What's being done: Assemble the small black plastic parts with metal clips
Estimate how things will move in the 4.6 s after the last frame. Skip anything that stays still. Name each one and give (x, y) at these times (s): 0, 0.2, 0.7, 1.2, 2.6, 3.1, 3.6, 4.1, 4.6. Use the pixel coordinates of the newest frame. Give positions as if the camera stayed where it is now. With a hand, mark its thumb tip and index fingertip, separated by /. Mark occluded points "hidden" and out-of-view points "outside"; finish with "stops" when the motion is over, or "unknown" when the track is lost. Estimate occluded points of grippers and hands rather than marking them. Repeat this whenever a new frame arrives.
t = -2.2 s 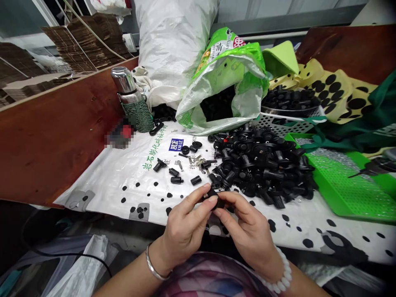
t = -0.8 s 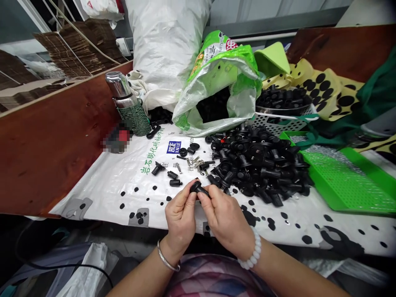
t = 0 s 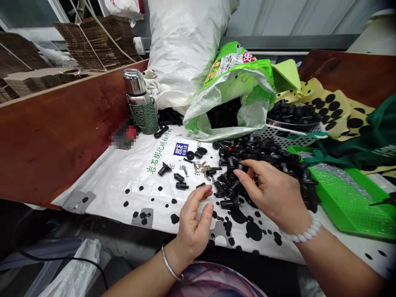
round black plastic disc: (202, 151) (202, 151) (198, 166) (192, 185) (193, 195) (194, 194) stops
left hand: (209, 204)/(210, 187) (211, 208)/(215, 191) (212, 211)/(220, 198) (186, 185)/(194, 178) (186, 196)/(192, 185) (189, 195)/(193, 185) stops
right hand: (240, 170)/(243, 163) (219, 161)/(221, 159) (199, 154)/(201, 150) (196, 184)/(191, 179) (214, 168)/(213, 170) (213, 168)/(214, 171) (212, 161)/(216, 166) (200, 171)/(200, 175) (199, 162)/(197, 165)

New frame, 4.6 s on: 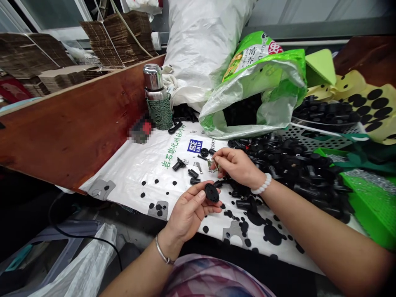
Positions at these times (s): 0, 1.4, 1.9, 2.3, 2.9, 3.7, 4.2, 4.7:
round black plastic disc: (212, 193) (198, 190) (197, 189) (199, 191) (211, 200) (221, 205) (219, 201) (218, 201)
thin metal pin: (213, 162) (208, 194) (210, 200) (220, 191) (220, 198) (226, 206) (227, 201) (224, 201)
left hand: (207, 191)/(211, 182) (193, 189)/(201, 179) (191, 188)/(199, 180) (192, 190)/(200, 182) (208, 202)/(209, 187) (221, 211)/(221, 194) (216, 206)/(216, 189) (215, 205)/(217, 190)
right hand: (216, 159)/(213, 162) (216, 193)/(210, 196) (218, 201)/(218, 208) (225, 194)/(223, 196) (230, 202)/(225, 201) (237, 214)/(229, 210) (239, 205)/(233, 203) (236, 205)/(228, 208)

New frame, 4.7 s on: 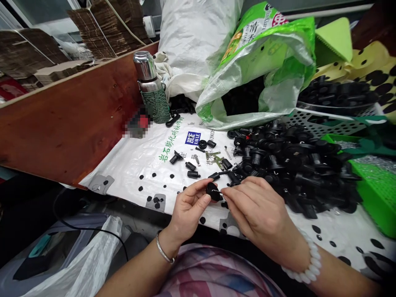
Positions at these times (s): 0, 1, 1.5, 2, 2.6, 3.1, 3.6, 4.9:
round black plastic disc: (213, 192) (222, 199) (226, 196) (231, 198) (224, 200) (228, 197) (226, 200) (225, 199)
thin metal pin: (218, 192) hidden hidden hidden hidden (231, 197) hidden hidden
left hand: (211, 197)/(213, 181) (221, 205)/(226, 190) (218, 201)/(227, 184) (220, 200)/(228, 191) (217, 199)/(225, 197) (220, 200)/(228, 198) stops
right hand: (231, 196)/(222, 200) (230, 202)/(225, 206) (232, 206)/(228, 184) (233, 205)/(227, 182) (223, 208)/(223, 187) (230, 203)/(226, 186) (235, 200)/(226, 198) (234, 203)/(227, 195)

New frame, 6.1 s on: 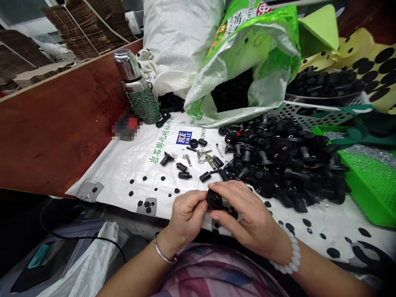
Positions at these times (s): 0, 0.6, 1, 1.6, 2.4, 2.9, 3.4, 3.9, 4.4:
right hand: (213, 213)/(211, 189) (215, 211)/(212, 188) (214, 211)/(213, 188) (216, 210)/(216, 188) (215, 211)/(215, 185) (223, 202)/(219, 187) (224, 201)/(219, 197) (227, 200)/(221, 199) (227, 200)/(222, 198)

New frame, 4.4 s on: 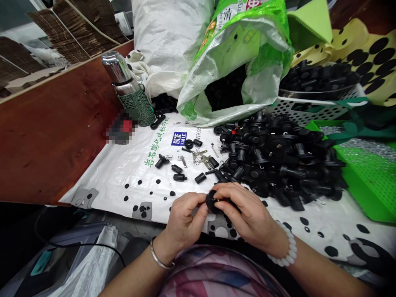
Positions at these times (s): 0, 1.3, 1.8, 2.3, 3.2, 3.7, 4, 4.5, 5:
round black plastic disc: (213, 201) (215, 201) (216, 200) (217, 201) (234, 192) (236, 191) (238, 192) (228, 198) (225, 205)
thin metal pin: (217, 200) (219, 200) (221, 200) (222, 200) (239, 189) (242, 190) (245, 191) (235, 199) (231, 203)
black plastic sleeve: (179, 177) (179, 177) (179, 177) (179, 177) (181, 178) (181, 178) (200, 190) (214, 198) (214, 205)
left hand: (208, 205)/(212, 204) (208, 206)/(214, 204) (208, 206)/(213, 203) (208, 205)/(214, 203) (203, 179)/(203, 172) (182, 181)/(185, 174) (199, 195)/(205, 184) (217, 199)/(219, 191) (210, 198)/(211, 200)
right hand: (221, 202)/(215, 201) (222, 202)/(216, 201) (224, 201)/(218, 200) (224, 201)/(219, 200) (241, 193)/(239, 187) (242, 194)/(240, 186) (244, 195)/(242, 187) (238, 202)/(232, 199) (235, 208)/(227, 204)

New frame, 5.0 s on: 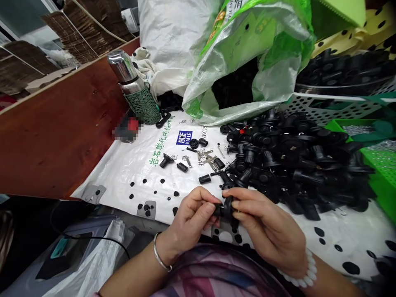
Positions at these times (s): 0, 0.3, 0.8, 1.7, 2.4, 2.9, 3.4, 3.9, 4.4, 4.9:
round black plastic disc: (229, 210) (225, 210) (224, 220) (230, 197) (239, 195) (229, 194) (228, 191) (225, 199) (223, 195) (219, 183)
thin metal pin: (236, 209) (233, 211) (233, 222) (238, 198) (248, 194) hidden hidden hidden hidden hidden
black plastic sleeve: (217, 210) (207, 209) (208, 218) (215, 197) (222, 195) (215, 192) (214, 190) (213, 196) (211, 194) (207, 186)
left hand: (213, 202)/(215, 204) (208, 211)/(209, 204) (209, 211)/(211, 210) (215, 197)/(217, 193) (229, 200)/(223, 192) (220, 192)/(219, 188) (221, 191)/(218, 187) (213, 194)/(218, 194) (214, 192)/(216, 193) (207, 186)/(215, 186)
right hand: (240, 214)/(232, 211) (236, 217)/(230, 210) (239, 226)/(227, 224) (243, 203)/(236, 200) (249, 198)/(241, 196) (239, 206)/(223, 179) (235, 191)/(223, 179) (234, 204)/(212, 183) (230, 205)/(212, 182) (224, 195)/(208, 167)

